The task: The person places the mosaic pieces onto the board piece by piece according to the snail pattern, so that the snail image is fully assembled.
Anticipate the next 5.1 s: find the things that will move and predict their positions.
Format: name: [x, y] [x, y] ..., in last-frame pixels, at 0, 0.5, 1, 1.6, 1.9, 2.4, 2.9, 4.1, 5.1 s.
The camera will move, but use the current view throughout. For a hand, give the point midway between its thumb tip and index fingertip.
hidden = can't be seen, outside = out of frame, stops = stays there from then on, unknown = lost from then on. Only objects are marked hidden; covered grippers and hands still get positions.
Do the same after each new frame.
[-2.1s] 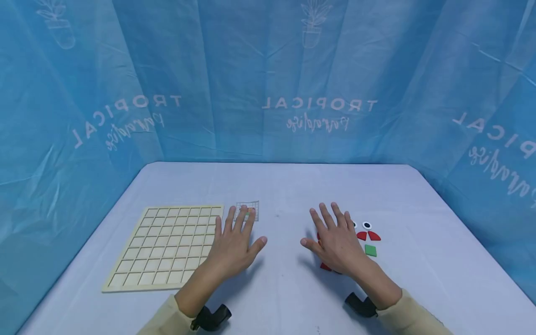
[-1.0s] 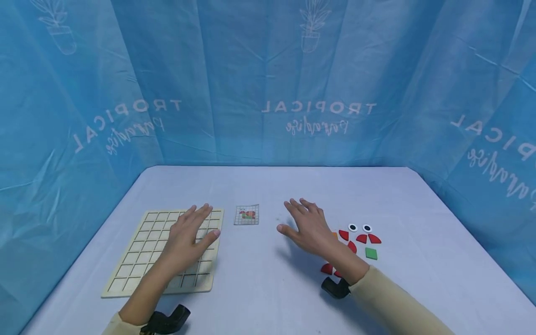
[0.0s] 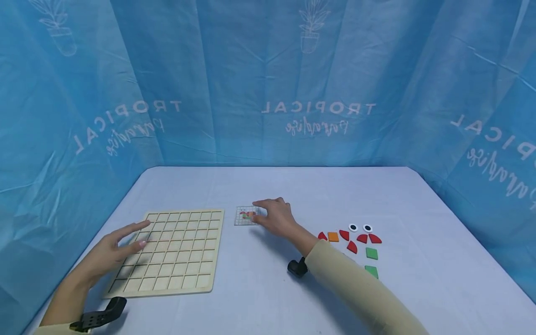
wooden grid board: [169, 250] [169, 250] [169, 251] [171, 251] [183, 252] [217, 250] [251, 246] [279, 242] [279, 242]
snail pattern card: [247, 216] [247, 215] [247, 216] [249, 216] [259, 217] [281, 219] [305, 218] [332, 214] [332, 214]
left hand: [144, 230] [136, 242] [131, 246] [129, 248] [141, 249] [176, 250] [207, 245] [235, 241] [237, 240]
right hand: [247, 210] [242, 211] [245, 214] [249, 217] [259, 218] [280, 220] [303, 220] [329, 216] [351, 217]

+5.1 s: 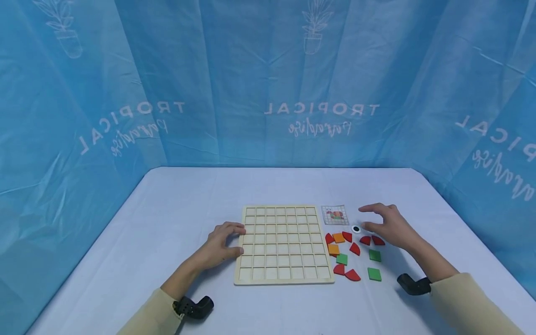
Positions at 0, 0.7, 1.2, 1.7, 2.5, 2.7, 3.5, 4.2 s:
red quarter-circle piece: [378, 241] [378, 241] [376, 240] [376, 239] [338, 227] [323, 224] [303, 225] [302, 227]
right hand: [353, 218] [369, 238] [368, 239] [368, 239] [329, 228] [315, 225] [295, 226] [294, 228]

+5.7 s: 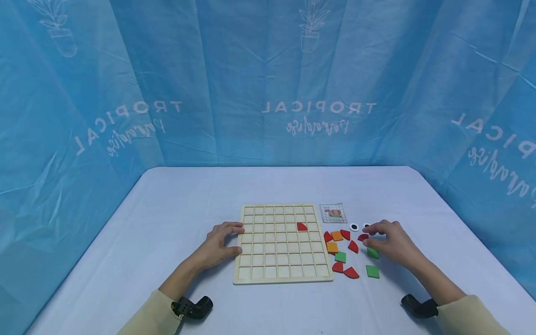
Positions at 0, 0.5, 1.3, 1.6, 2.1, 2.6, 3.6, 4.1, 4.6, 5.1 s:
red quarter-circle piece: [363, 237] [364, 238] [363, 237] [361, 238] [359, 237] [359, 237] [359, 240] [341, 234] [308, 231] [303, 234]
right hand: [355, 237] [361, 238] [361, 240] [354, 239] [351, 238] [355, 237] [350, 240] [331, 233] [298, 233] [294, 234]

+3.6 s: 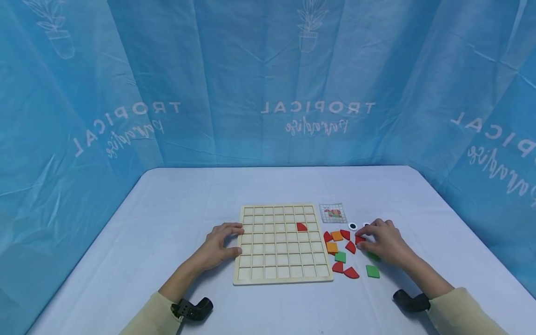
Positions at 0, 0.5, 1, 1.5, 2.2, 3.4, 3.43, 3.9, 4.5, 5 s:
red quarter-circle piece: [359, 240] [341, 234] [308, 232] [302, 234] stops
orange square piece: [332, 248] [332, 248] [332, 248] [332, 248] [332, 248] [332, 248] [332, 248] [333, 247] [322, 236] [297, 226]
right hand: [350, 240] [331, 233] [298, 233] [294, 234] [294, 235] [326, 244] [326, 245] [326, 247] [316, 236] [291, 225]

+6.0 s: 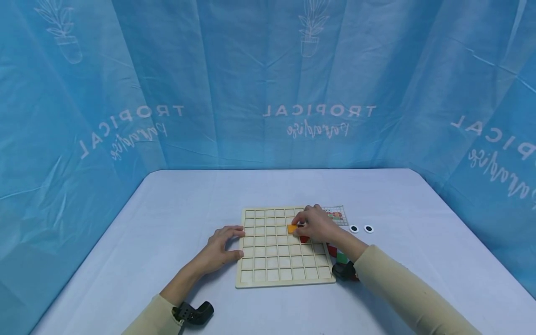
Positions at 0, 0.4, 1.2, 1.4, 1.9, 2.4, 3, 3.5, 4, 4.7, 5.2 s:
orange square piece: hidden hidden [337, 238] [337, 238] [338, 238] [338, 234] [306, 230] [294, 233] [294, 237] stops
right hand: [286, 229] [290, 223] [326, 235] [327, 238] [331, 239] [331, 234] [300, 231] [287, 234] [287, 237] [289, 233] [318, 228]

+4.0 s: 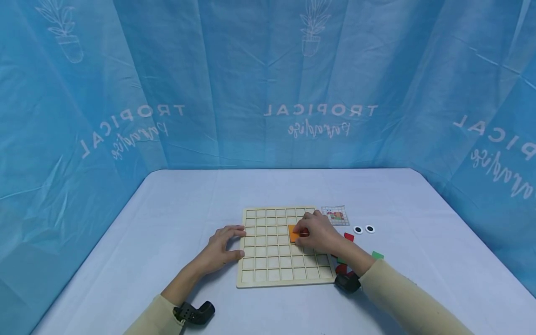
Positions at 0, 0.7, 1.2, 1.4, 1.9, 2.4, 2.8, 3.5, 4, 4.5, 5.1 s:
red quarter-circle piece: [349, 237] [349, 237] [349, 237] [349, 237] [349, 237] [345, 236] [344, 237] [327, 228] [290, 222] [282, 226] [282, 230]
right hand: [288, 237] [290, 233] [319, 228] [331, 231] [346, 234] [340, 234] [336, 235] [321, 229] [286, 221] [278, 225] [278, 229]

